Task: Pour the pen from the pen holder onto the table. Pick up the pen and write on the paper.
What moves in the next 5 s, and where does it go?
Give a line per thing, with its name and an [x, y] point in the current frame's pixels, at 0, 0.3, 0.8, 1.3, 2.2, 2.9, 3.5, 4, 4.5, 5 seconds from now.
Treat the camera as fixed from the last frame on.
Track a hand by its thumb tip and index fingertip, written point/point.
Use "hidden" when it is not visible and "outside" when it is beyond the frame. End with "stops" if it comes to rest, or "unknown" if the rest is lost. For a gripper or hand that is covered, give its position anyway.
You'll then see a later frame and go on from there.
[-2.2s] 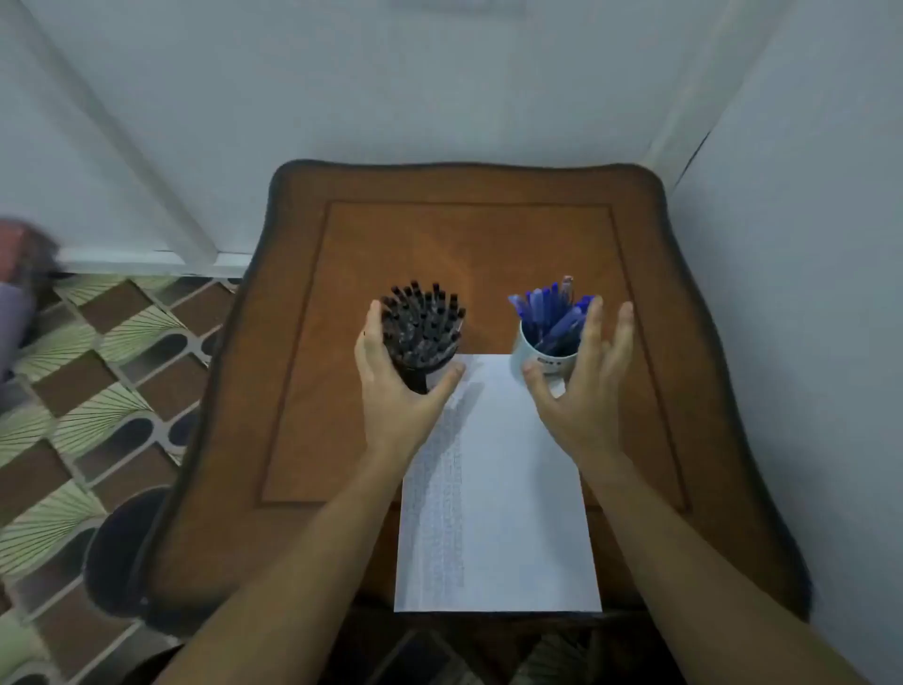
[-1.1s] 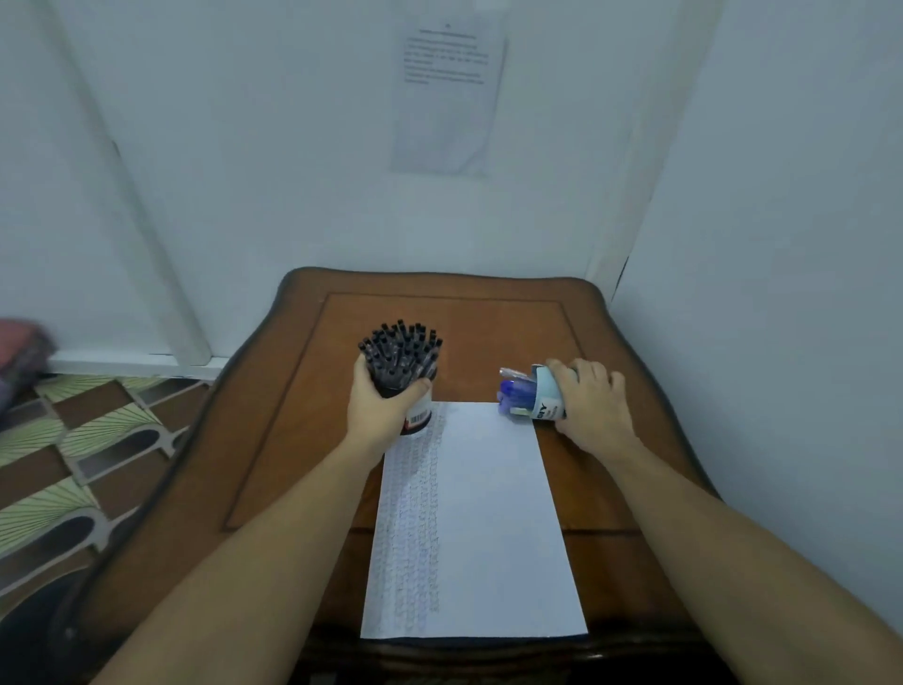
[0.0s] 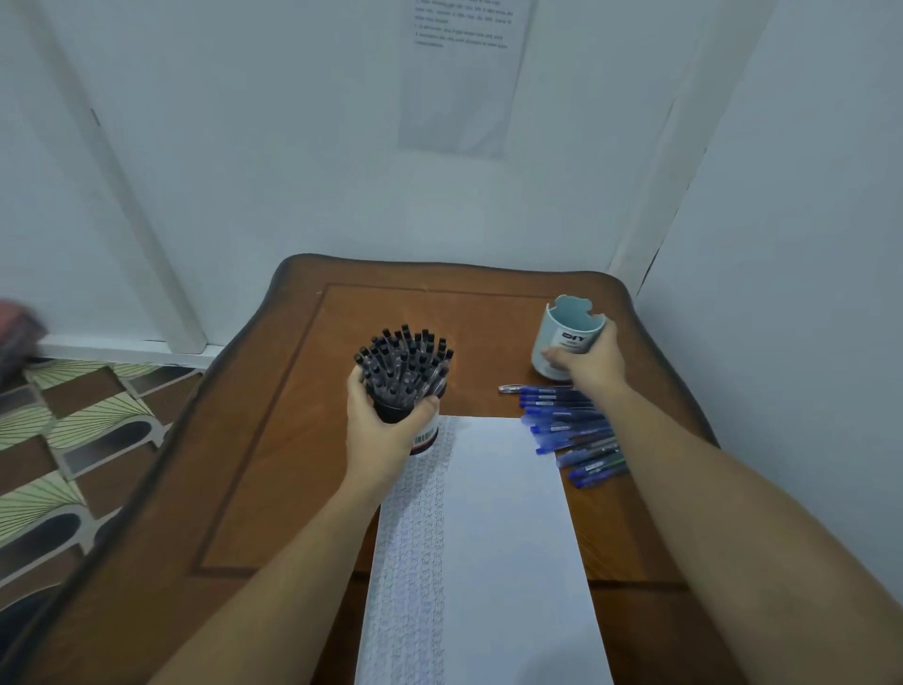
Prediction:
black mesh pen holder: [411, 419] [411, 419] [303, 371] [231, 360] [451, 320] [464, 348] stops
light blue pen holder: [566, 339] [546, 359] [537, 367] [529, 369] [525, 359] [527, 358] [528, 377] stops
bunch of black pens: [405, 367] [406, 365] [357, 384] [343, 412] [324, 410] stops
white sheet of paper: [477, 540] [477, 540] [477, 540] [477, 540] [477, 540] [477, 540] [477, 540] [477, 540] [498, 549] [502, 536]
left hand: [436, 396]/[384, 356] [447, 412]/[384, 360] [327, 401]/[339, 346] [248, 407]/[271, 343] [473, 335]/[431, 284] [480, 362]/[442, 307] [463, 447]/[449, 404] [453, 544]/[450, 510] [462, 568]/[463, 516] [476, 579]/[461, 504]
right hand: [541, 354]/[586, 321] [525, 378]/[567, 336] [518, 387]/[562, 342] [513, 389]/[557, 341] [510, 380]/[548, 335] [507, 380]/[539, 339] [588, 436]/[584, 410] [602, 501]/[598, 491] [587, 464]/[586, 457] [588, 445]/[577, 421]

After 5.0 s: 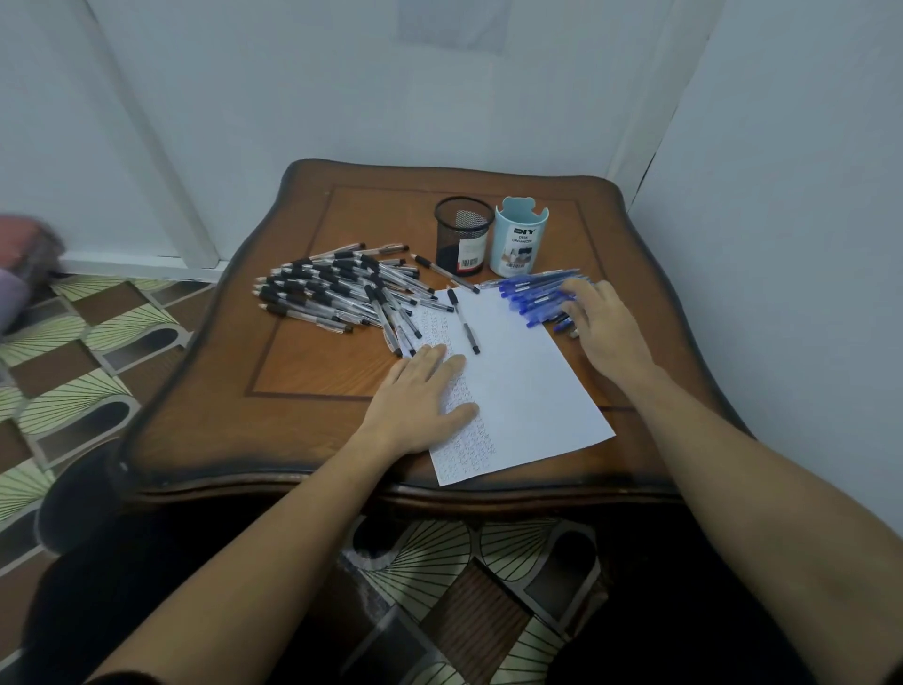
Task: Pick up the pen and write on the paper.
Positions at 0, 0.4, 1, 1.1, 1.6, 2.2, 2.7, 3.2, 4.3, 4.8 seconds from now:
blue ballpoint pen: [567, 322] [572, 324] [565, 397] [558, 400] [553, 414] [551, 419] [555, 417] [555, 416] [564, 397] [642, 369]
left hand: [472, 398]/[461, 350] [475, 412]/[457, 351] [479, 414]/[453, 349] [475, 420]/[450, 357] [469, 433]/[451, 369] stops
right hand: [567, 300]/[560, 284] [541, 317]/[548, 312] [524, 371]/[530, 398] [521, 379]/[521, 401] [511, 416]/[531, 436] [511, 423]/[536, 441] [514, 419]/[537, 439] [516, 418]/[538, 437] [567, 366]/[549, 372] [639, 370]/[633, 358]

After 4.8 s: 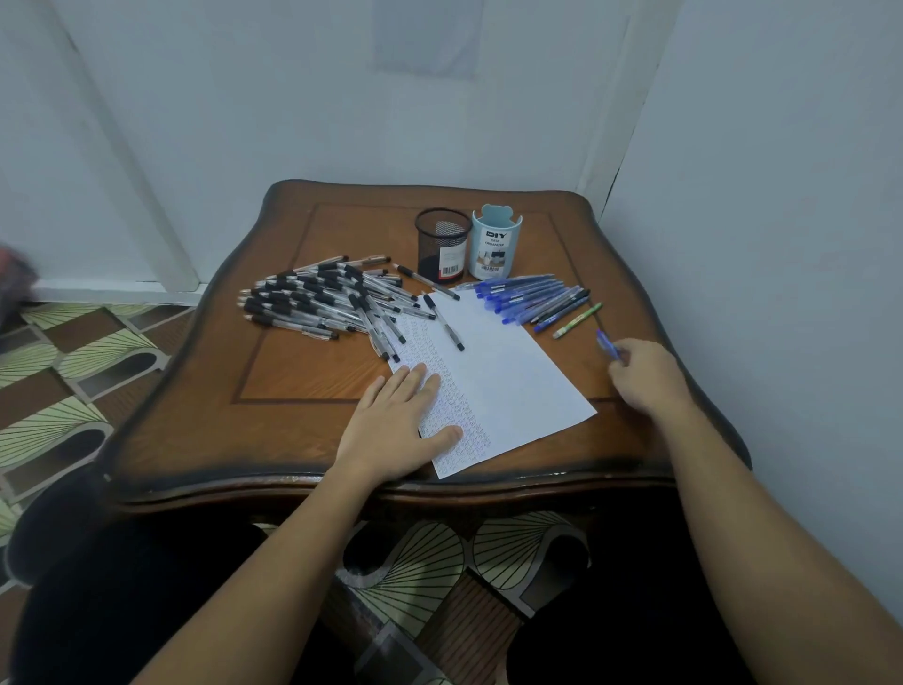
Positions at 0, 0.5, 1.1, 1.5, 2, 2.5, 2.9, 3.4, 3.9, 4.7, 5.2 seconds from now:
blue ballpoint pen: [619, 362] [625, 371] [633, 383] [638, 391] stops
light green pen: [577, 319] [577, 319] [567, 299] [548, 361] [550, 416] [533, 414] [535, 413] [535, 415] [550, 395] [452, 347] [188, 373]
left hand: [456, 425]/[439, 368] [457, 424]/[439, 366] [457, 422]/[439, 366] [458, 424]/[440, 368] [459, 426]/[439, 369] [459, 426]/[439, 368] [457, 425]/[439, 369] [457, 425]/[439, 369] [458, 424]/[439, 368] [409, 419]/[394, 366] [139, 441]/[125, 413]
right hand: [617, 361]/[610, 351] [598, 327]/[590, 314] [569, 290]/[564, 287] [573, 328]/[518, 357] [491, 402]/[509, 424] [492, 420]/[518, 435] [492, 418]/[520, 436] [495, 420]/[522, 436] [507, 379]/[517, 414] [458, 355]/[436, 341] [204, 390]/[188, 375]

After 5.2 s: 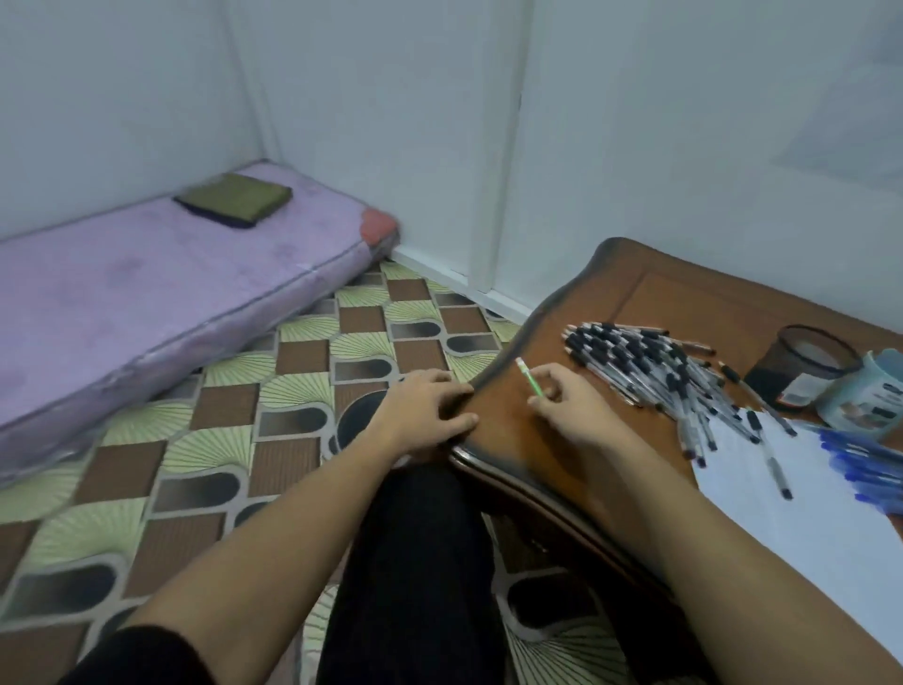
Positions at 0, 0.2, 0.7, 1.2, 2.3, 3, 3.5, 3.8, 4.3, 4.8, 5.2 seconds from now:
light green pen: [533, 383] [451, 359] hidden hidden hidden hidden hidden hidden hidden hidden hidden
left hand: [479, 415]/[470, 386] [394, 400]/[390, 378] [400, 372]/[397, 348] [659, 440]/[665, 410] [799, 603]/[774, 508] [797, 620]/[776, 518] stops
right hand: [530, 399]/[526, 382] [448, 374]/[444, 354] [427, 365]/[430, 338] [706, 433]/[707, 408] outside [883, 586]/[881, 617] [821, 612]/[876, 665] [823, 613]/[876, 663] [827, 612]/[877, 663] [828, 612]/[877, 663] [831, 611]/[884, 665]

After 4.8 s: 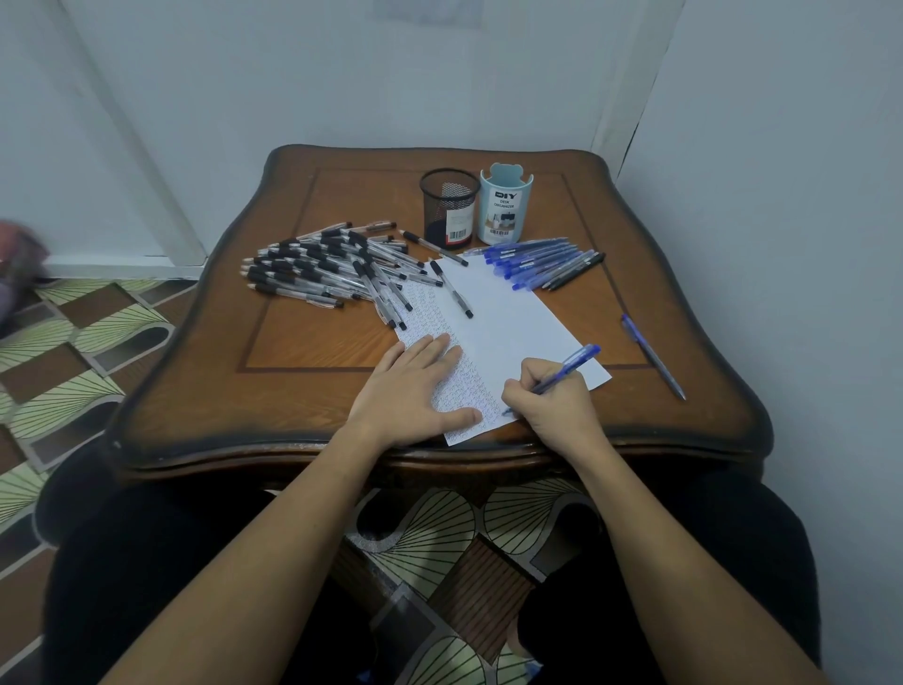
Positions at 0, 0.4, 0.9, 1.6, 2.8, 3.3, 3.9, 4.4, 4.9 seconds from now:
blue ballpoint pen: [553, 379] [555, 378] [586, 355] [605, 345] hidden hidden [643, 357] stops
dark green pen: [577, 271] [577, 271] [577, 271] [577, 271] [571, 275] [566, 274] [595, 346] [558, 384] [553, 385]
right hand: [506, 385]/[532, 400] [507, 383]/[536, 399] [551, 331]/[542, 366] [599, 317]/[579, 328] [561, 278]/[555, 279] [558, 271]/[552, 275] [558, 310]/[543, 333] [514, 385]/[537, 405] [513, 386]/[537, 406]

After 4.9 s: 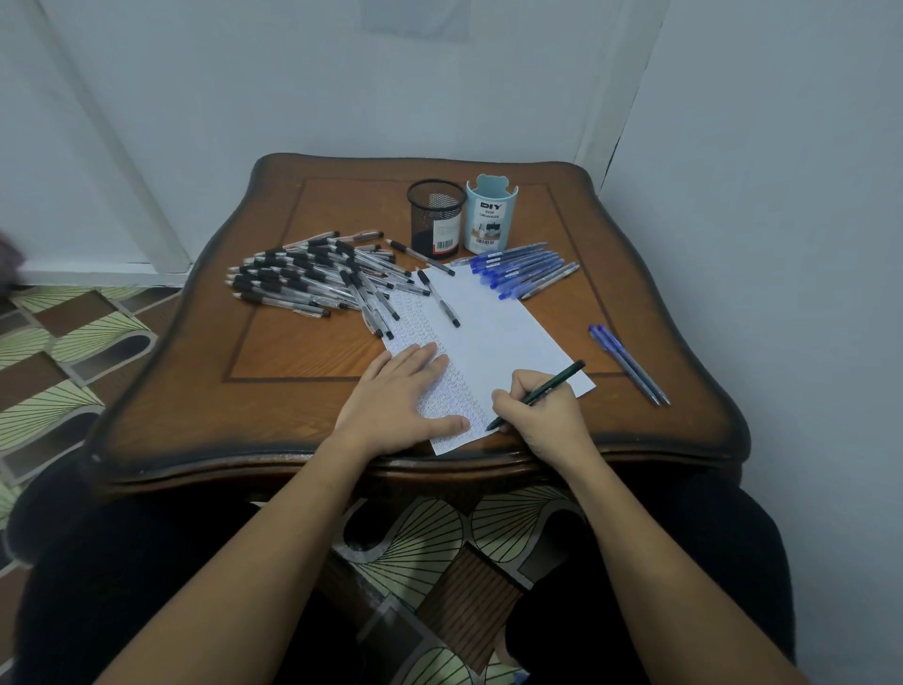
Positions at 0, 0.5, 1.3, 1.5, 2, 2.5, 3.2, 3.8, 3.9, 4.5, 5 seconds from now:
dark green pen: [538, 394] [541, 392] [552, 377] [531, 374] [433, 333] [115, 361] hidden hidden hidden hidden hidden
left hand: [467, 418]/[448, 349] [468, 417]/[449, 348] [465, 418]/[449, 349] [466, 418]/[447, 339] [381, 400]/[369, 358] [44, 448]/[33, 428] [30, 416]/[6, 391] [411, 332]/[407, 307] [440, 347]/[434, 320] [472, 386]/[450, 335] [469, 408]/[452, 342]
right hand: [499, 395]/[522, 415] [503, 395]/[526, 414] [513, 359]/[519, 393] [504, 345]/[510, 341] [401, 327]/[405, 308] [69, 375]/[75, 344] [44, 379]/[49, 360] [499, 284]/[490, 281] [539, 290]/[520, 289] [526, 286]/[521, 288] [525, 311]/[514, 336]

